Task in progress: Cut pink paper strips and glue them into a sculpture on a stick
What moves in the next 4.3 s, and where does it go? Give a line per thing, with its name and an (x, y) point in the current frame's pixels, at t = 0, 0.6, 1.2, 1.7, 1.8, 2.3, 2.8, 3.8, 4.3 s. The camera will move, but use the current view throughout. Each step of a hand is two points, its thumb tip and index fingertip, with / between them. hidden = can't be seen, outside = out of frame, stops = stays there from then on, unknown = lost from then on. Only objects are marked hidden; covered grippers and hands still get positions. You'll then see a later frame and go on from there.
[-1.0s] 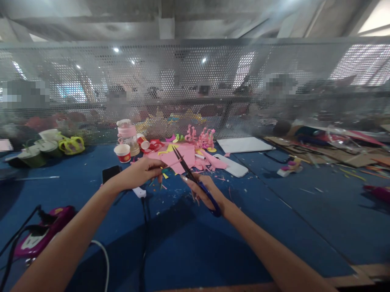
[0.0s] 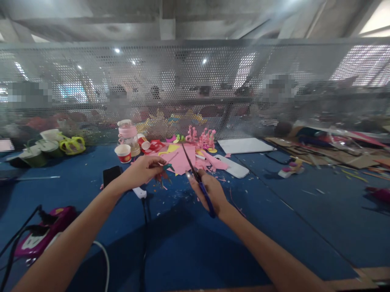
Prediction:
left hand: (165, 168)/(168, 168) (167, 171)/(169, 172) (167, 172)/(170, 171) (165, 169)/(169, 168) (165, 168)/(169, 167) (152, 159)/(162, 160) (148, 160)/(160, 160) (146, 160)/(161, 160) (145, 159)/(160, 161)
right hand: (188, 175)/(193, 181) (192, 174)/(202, 171) (190, 173)/(201, 171) (189, 172)/(201, 177) (192, 172)/(200, 176) (186, 180)/(195, 186) (181, 183)/(192, 194) (183, 183)/(193, 191) unknown

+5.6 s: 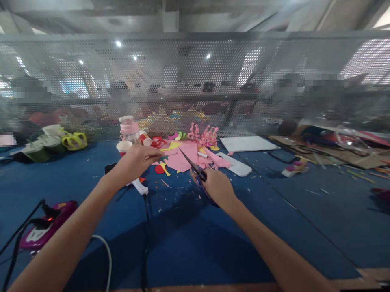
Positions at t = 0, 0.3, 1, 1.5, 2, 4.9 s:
blue-handled scissors: (198, 171) (208, 171) (218, 183) stops
thin pink stick: hidden (166, 169) (180, 188) (190, 180) (212, 172) (176, 196)
small pink paper strip: (170, 153) (177, 163) (185, 174) (186, 184) (174, 174) (144, 148)
left hand: (160, 157)/(165, 157) (170, 159)/(171, 159) (188, 179)/(185, 181) (194, 188)/(187, 188) (173, 176)/(176, 175) (145, 151)/(146, 149)
right hand: (193, 173)/(201, 180) (207, 176)/(213, 177) (189, 171)/(183, 172) (192, 168)/(194, 170) (210, 157)/(213, 159) (183, 183)/(185, 184)

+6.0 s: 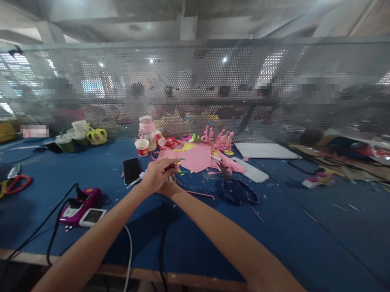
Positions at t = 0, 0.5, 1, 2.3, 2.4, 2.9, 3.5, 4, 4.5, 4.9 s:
white hot glue gun: hidden (179, 156) (215, 164) (204, 175) stops
small pink paper strip: (179, 163) (173, 161) (171, 160) (177, 167) stops
left hand: (179, 168)/(182, 162) (172, 166)/(174, 158) (170, 156)/(171, 156) (176, 165)/(176, 161) stops

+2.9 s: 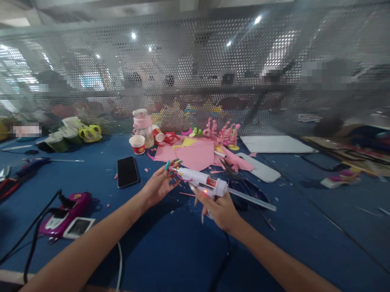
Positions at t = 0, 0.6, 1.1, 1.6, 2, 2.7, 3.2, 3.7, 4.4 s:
white hot glue gun: (203, 181) (202, 181) (202, 181) (202, 181) (202, 182) (157, 175) (154, 166) (151, 164) (151, 164)
thin pink stick: (188, 194) (188, 194) (188, 194) (188, 194) (188, 194) (188, 194) (188, 194) (186, 192) (210, 187)
small pink paper strip: (173, 168) (172, 168) (172, 168) (173, 168) (172, 168) (122, 130) (141, 142) (168, 163) (173, 166)
left hand: (172, 167)/(173, 161) (172, 166)/(173, 161) (173, 167)/(174, 163) (173, 167)/(172, 162) (172, 166)/(172, 161) (128, 135)/(125, 131) (141, 144)/(140, 144) (167, 162)/(166, 159) (173, 168)/(172, 167)
right hand: (193, 189)/(187, 186) (193, 190)/(189, 192) (193, 190)/(187, 189) (193, 190)/(187, 189) (193, 191)/(188, 187) (166, 180)/(163, 177) (157, 163)/(157, 161) (190, 194)/(193, 193) (204, 177)/(208, 193)

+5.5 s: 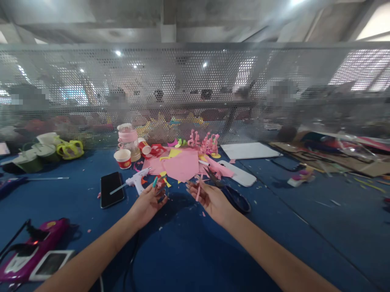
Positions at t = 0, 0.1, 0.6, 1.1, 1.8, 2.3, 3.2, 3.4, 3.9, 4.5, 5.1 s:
thin pink stick: (199, 190) (198, 193) (191, 204) (178, 212) (177, 217) (176, 216) (178, 216) (179, 216) (179, 215) (182, 216) (179, 223)
small pink paper strip: (160, 180) (160, 180) (162, 185) (170, 190) (170, 190) (169, 191) (170, 192) (170, 192) (170, 191) (176, 188) (170, 197)
left hand: (161, 183)/(159, 181) (161, 183)/(160, 181) (165, 186)/(162, 183) (167, 191)/(166, 185) (169, 193)/(169, 181) (171, 194)/(169, 184) (172, 196)/(170, 186) (173, 195)/(170, 187) (172, 196)/(170, 186) (171, 197)/(169, 177) (172, 201)/(175, 190)
right hand: (195, 178)/(197, 182) (195, 177)/(197, 183) (187, 193)/(192, 205) (174, 213)/(182, 214) (173, 213)/(177, 217) (173, 214)/(180, 216) (173, 212)/(179, 216) (172, 213)/(179, 216) (172, 214)/(180, 216) (179, 205)/(181, 214) (174, 214)/(177, 219)

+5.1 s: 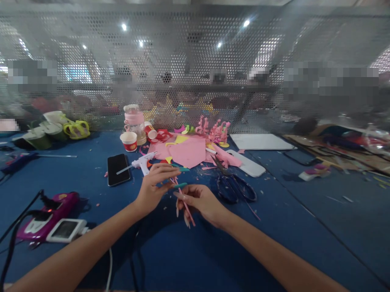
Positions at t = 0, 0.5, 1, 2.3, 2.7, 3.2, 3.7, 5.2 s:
left hand: (177, 183)/(181, 172) (175, 180)/(182, 174) (175, 180)/(181, 174) (177, 182)/(177, 164) (178, 184)/(179, 167) (178, 184)/(180, 175) (177, 182)/(180, 176) (181, 179)/(179, 183)
right hand: (178, 195)/(180, 200) (179, 195)/(183, 198) (178, 195)/(183, 199) (176, 198)/(181, 196) (179, 198)/(186, 195) (178, 197)/(186, 196) (177, 197)/(186, 197) (175, 191)/(176, 190)

